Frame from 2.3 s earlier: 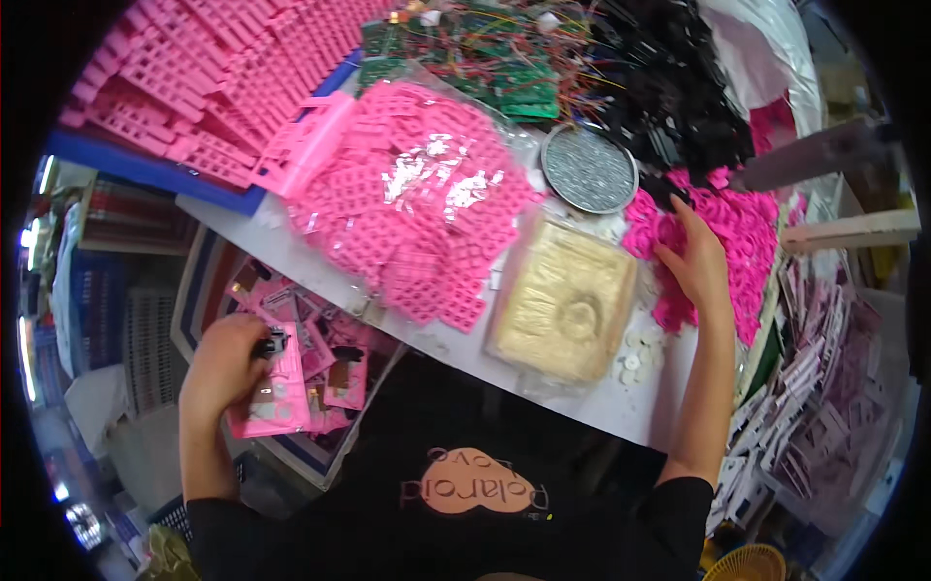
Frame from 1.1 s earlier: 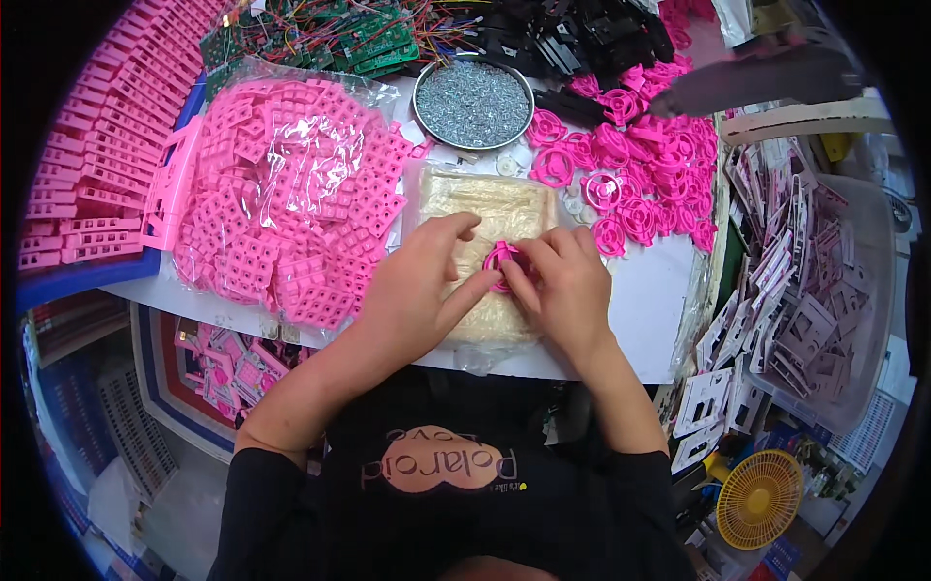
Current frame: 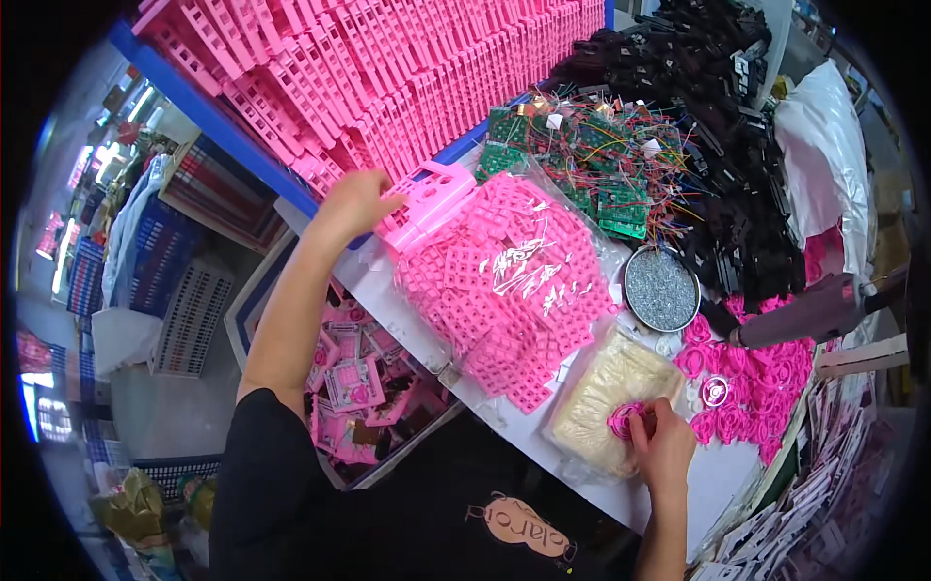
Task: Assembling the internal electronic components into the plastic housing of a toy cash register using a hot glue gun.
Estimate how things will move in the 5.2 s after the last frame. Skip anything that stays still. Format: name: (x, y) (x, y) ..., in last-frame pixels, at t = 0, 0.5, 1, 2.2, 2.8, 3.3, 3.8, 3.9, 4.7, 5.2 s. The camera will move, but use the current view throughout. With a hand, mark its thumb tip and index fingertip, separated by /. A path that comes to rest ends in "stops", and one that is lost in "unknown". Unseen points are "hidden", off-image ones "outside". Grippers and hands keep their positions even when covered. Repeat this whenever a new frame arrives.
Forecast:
pink plastic housing panel: (428, 203) (429, 196) (632, 430) (619, 433) (632, 394) (619, 395) (610, 397) (603, 394) (605, 361) (611, 383)
Hello Kitty printed faceplate: hidden hidden hidden (636, 434) (612, 366) (604, 401) (602, 407) (597, 404) (599, 372) (603, 391)
left hand: (409, 199)/(389, 179) (418, 212)/(396, 193) (583, 412)/(602, 347) (617, 406)/(631, 403) (592, 386)/(583, 281) (593, 426)/(591, 325) (591, 361)/(574, 306) (577, 331)/(591, 328) (554, 302)/(581, 299) (572, 286)/(604, 310)
right hand: (635, 417)/(649, 413) (631, 418)/(648, 402) (637, 474)/(630, 442) (720, 398)/(747, 375) (634, 433)/(648, 394) (626, 444)/(651, 392) (603, 462)/(642, 392) (597, 469)/(636, 396) (599, 465)/(623, 432) (600, 476)/(624, 446)

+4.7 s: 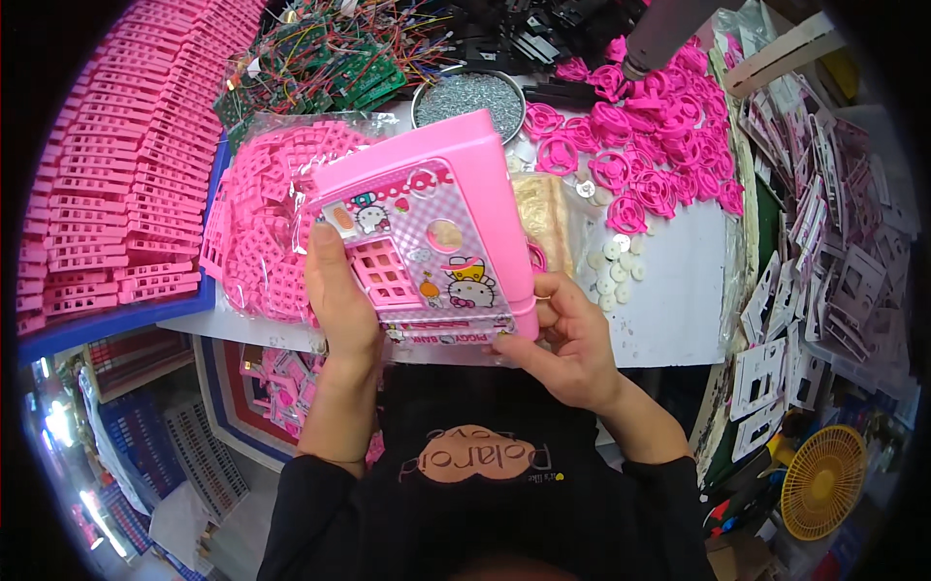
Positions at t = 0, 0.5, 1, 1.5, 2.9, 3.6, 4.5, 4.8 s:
pink plastic housing panel: (426, 235) (447, 252) (451, 284) (473, 246) (500, 252) stops
Hello Kitty printed faceplate: (417, 254) (431, 272) (436, 306) (456, 269) hidden hidden hidden hidden
left hand: (314, 229)/(356, 197) (309, 204)/(378, 189) (315, 194)/(363, 222) (339, 232)/(395, 237) (486, 318)/(502, 290) (517, 352)/(515, 364) (415, 285)/(421, 269) (445, 114)/(436, 114)
right hand: (502, 347)/(503, 294) (508, 361)/(514, 309) (514, 381)/(513, 331) (521, 352)/(526, 295) (601, 269)/(605, 259) (531, 361)/(519, 338) (534, 256)/(535, 245) (533, 256)/(538, 239)

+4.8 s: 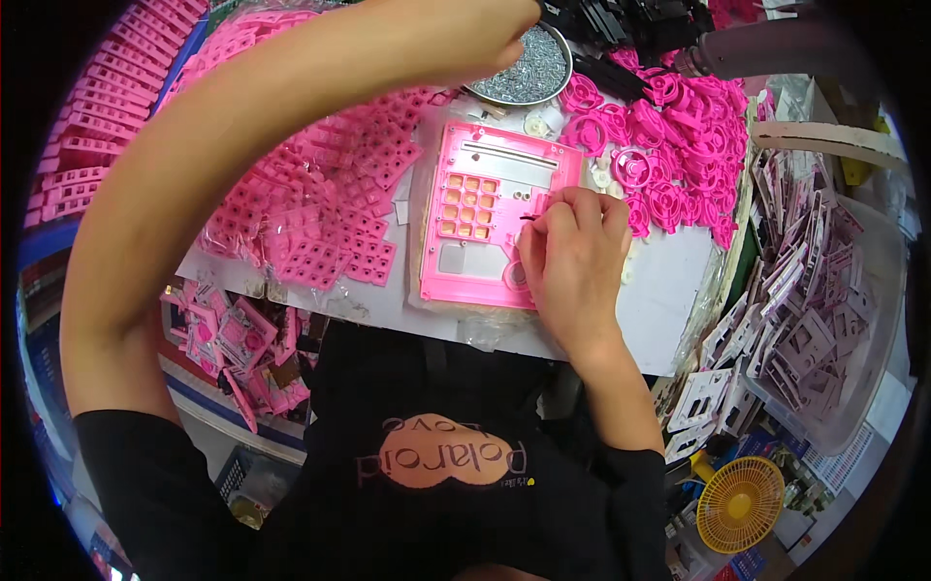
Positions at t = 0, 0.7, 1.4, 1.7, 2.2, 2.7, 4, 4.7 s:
gray electric screwdriver: (778, 48) (810, 105) (771, 361) (750, 337) (667, 281) (781, 255) (805, 116) (805, 116)
left hand: (503, 49)/(488, 46) (518, 49)/(510, 46) (529, 288)/(535, 276) (523, 283)/(527, 253) (515, 268)/(526, 235) (403, 150)/(396, 138) outside outside
right hand: (538, 232)/(550, 216) (838, 142)/(837, 105) (704, 387)/(726, 321) (649, 320)/(680, 270) (547, 256)/(565, 237) (706, 224)/(753, 169) (453, 293)/(471, 196) (443, 307)/(467, 205)

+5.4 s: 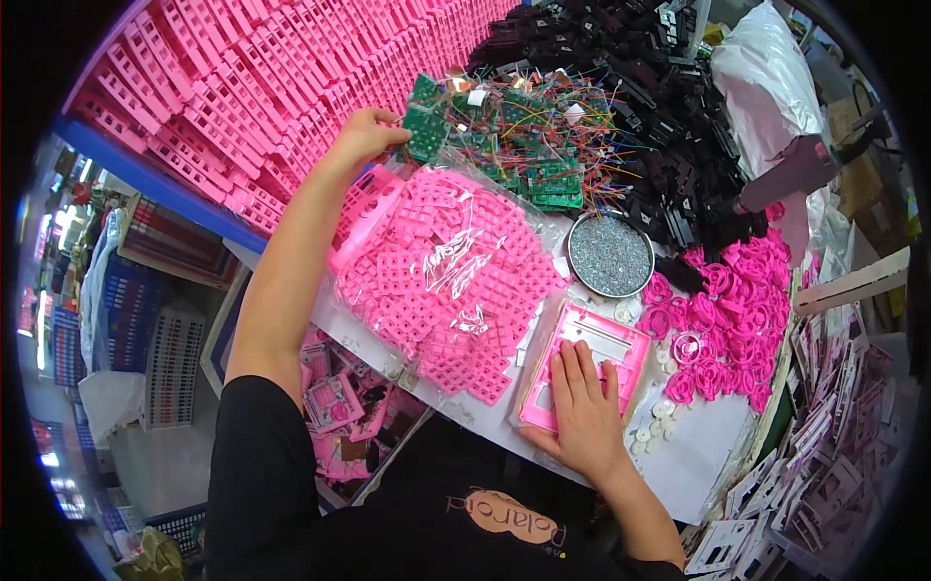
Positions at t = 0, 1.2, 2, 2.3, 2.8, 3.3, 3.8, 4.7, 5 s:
green and brown circuit board with wires: (423, 131) (397, 82) (550, 358) (526, 339) (515, 367) (503, 393) (557, 433) (574, 364) (572, 364)
left hand: (406, 137)/(399, 131) (355, 96)/(356, 90) (548, 380)/(552, 347) (525, 360)/(540, 343) (520, 393)/(547, 362) (504, 411)/(522, 394) (534, 471)/(556, 438) (517, 412)/(521, 383) (524, 406)/(528, 370)
right hand: (526, 428)/(562, 359) (524, 430)/(558, 364) (588, 367)/(576, 336) (601, 368)/(586, 364) (567, 368)/(558, 382) (621, 529)/(629, 527) (585, 430)/(580, 411) (586, 351)/(591, 338) (581, 350)/(587, 335)

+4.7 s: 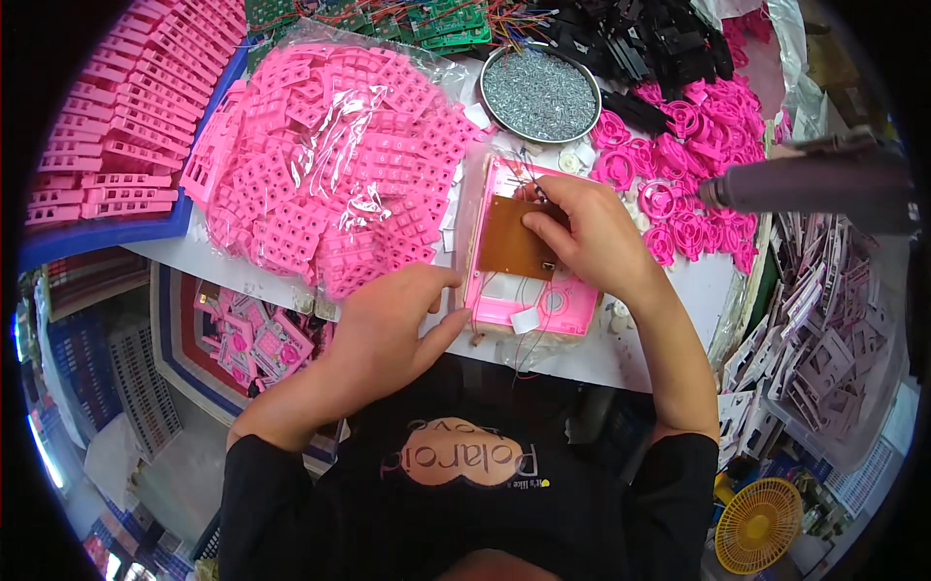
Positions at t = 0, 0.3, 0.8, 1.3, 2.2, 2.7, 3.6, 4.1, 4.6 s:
gray electric screwdriver: (815, 184) (815, 184) (815, 184) (815, 184) (784, 129) (770, 371) (715, 244) (693, 251) (736, 348)
left hand: (460, 316)/(455, 279) (467, 306)/(460, 259) (499, 334)/(507, 261) (526, 84)/(525, 75) (543, 65)/(541, 60) (531, 306)/(529, 297) (513, 294)/(497, 283) (508, 284)/(511, 271) (517, 302)/(511, 290)
right hand: (532, 219)/(536, 202) (525, 220)/(529, 199) (512, 312)/(524, 251) (500, 300)/(522, 247) (720, 126)/(704, 77) (693, 398)/(723, 342) (602, 225)/(623, 191) (549, 221)/(574, 200) (610, 370)/(633, 308)

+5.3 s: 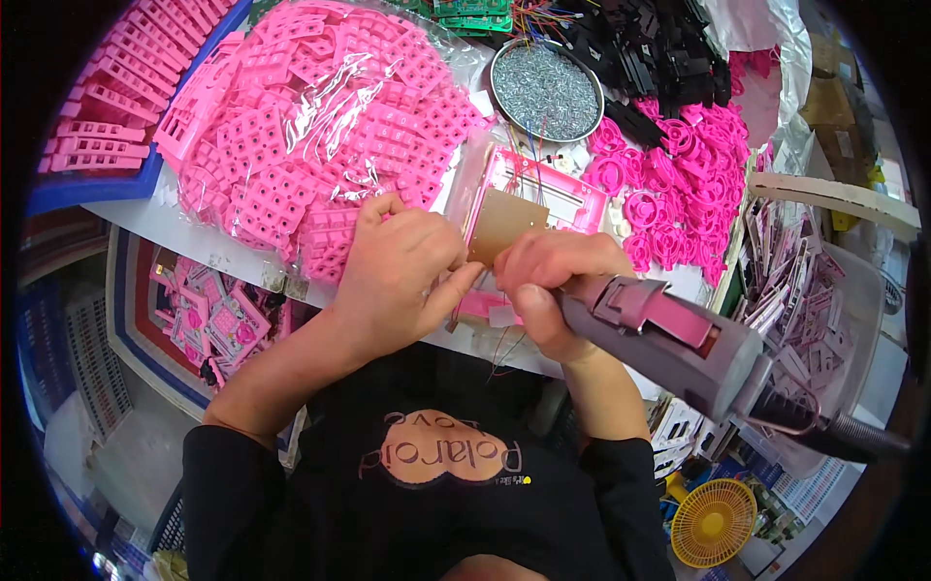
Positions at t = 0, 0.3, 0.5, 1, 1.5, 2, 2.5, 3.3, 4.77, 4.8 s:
gray electric screwdriver: (655, 331) (712, 332) (705, 335) (671, 213) (677, 185) (788, 174) stops
left hand: (469, 269)/(452, 269) (482, 283)/(481, 272) (487, 287)/(482, 275) (462, 324)/(449, 312) (486, 318)/(488, 305) (485, 281)/(486, 272) (493, 285)/(491, 275) (487, 279)/(492, 263) (490, 266)/(495, 248) (488, 267)/(493, 250)
right hand: (509, 287)/(532, 274) (575, 324)/(594, 276) (597, 342)/(612, 294) (519, 179)/(549, 162) (508, 189)/(547, 127) (517, 271)/(513, 262) (516, 276)/(513, 270) (523, 268)/(518, 264) (492, 297)/(498, 286) (492, 297)/(497, 286)

